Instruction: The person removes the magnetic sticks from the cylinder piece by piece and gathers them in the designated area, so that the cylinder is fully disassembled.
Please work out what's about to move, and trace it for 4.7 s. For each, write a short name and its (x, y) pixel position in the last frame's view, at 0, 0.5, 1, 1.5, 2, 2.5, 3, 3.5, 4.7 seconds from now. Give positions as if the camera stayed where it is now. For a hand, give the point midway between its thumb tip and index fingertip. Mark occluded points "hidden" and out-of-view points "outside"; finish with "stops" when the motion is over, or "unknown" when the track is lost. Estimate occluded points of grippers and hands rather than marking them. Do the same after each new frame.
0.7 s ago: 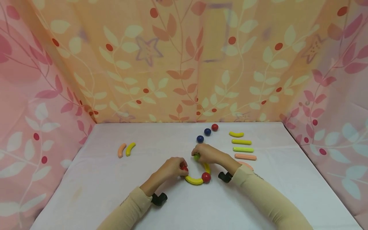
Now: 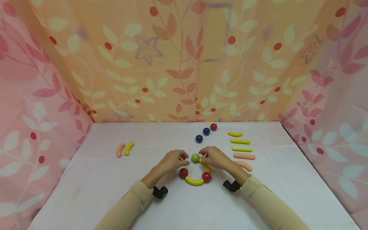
green ball: (195, 158) (196, 157) (194, 153) (186, 146) (178, 137) (172, 133) stops
left hand: (188, 163) (198, 159) (196, 154) (187, 147) (179, 137) (173, 132) (172, 132) (170, 133) (188, 172)
right hand: (199, 159) (201, 164) (201, 165) (201, 165) (201, 165) (201, 165) (201, 165) (203, 164) (205, 177)

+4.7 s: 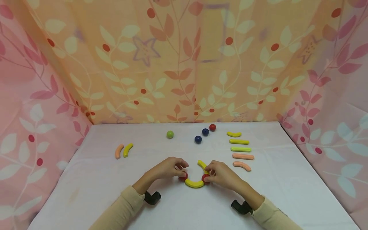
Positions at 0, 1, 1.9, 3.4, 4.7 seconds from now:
red ball: (183, 176) (184, 176) (197, 180) stops
red ball: (206, 179) (206, 173) (202, 158) stops
curved yellow stick: (204, 166) (201, 162) (190, 159) (193, 159) (153, 144)
curved yellow stick: (194, 185) (196, 182) (206, 172) stops
left hand: (186, 173) (187, 179) (200, 183) (192, 161) (154, 145)
right hand: (203, 177) (202, 173) (198, 161) stops

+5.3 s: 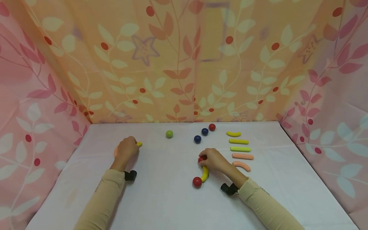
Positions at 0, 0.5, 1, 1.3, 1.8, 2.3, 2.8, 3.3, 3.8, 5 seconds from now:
red ball: (197, 182) (197, 182) (197, 182) (197, 182) (197, 182) (197, 182) (197, 183) (198, 179) (188, 171) hidden
curved yellow stick: (206, 173) (206, 173) (206, 173) (206, 173) (206, 173) (206, 173) (206, 174) (206, 174) (198, 173) (197, 173)
left hand: (135, 147) (131, 147) (132, 147) (135, 145) (164, 154) (194, 176) (200, 183) (201, 184) (191, 176) (196, 177)

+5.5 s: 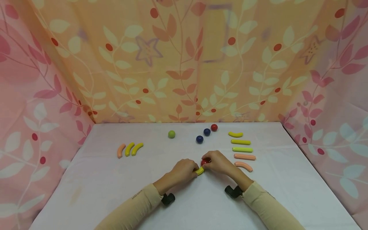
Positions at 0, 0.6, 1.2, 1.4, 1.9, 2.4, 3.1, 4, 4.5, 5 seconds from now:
red ball: hidden hidden hidden hidden hidden hidden (185, 167) (183, 168) (183, 167) (169, 143)
red ball: (205, 164) (212, 149) (214, 137) stops
left hand: (198, 175) (197, 174) (197, 174) (197, 175) (197, 175) (196, 176) (189, 168) (186, 169) (184, 168) (171, 143)
right hand: (202, 164) (210, 149) (211, 138) (211, 137) (210, 137) (212, 135) (207, 145) (191, 174) (192, 176) (195, 171)

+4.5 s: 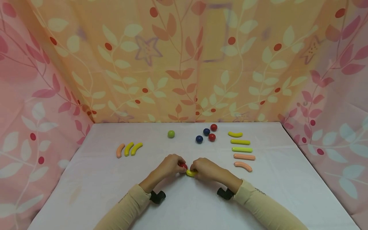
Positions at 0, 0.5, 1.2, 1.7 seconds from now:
red ball: (183, 167) (169, 143) (161, 134) (160, 134)
curved yellow stick: (193, 174) (195, 169) (188, 167) (188, 169)
left hand: (184, 168) (171, 143) (161, 132) (161, 132)
right hand: (191, 176) (194, 171) (186, 169) (187, 169)

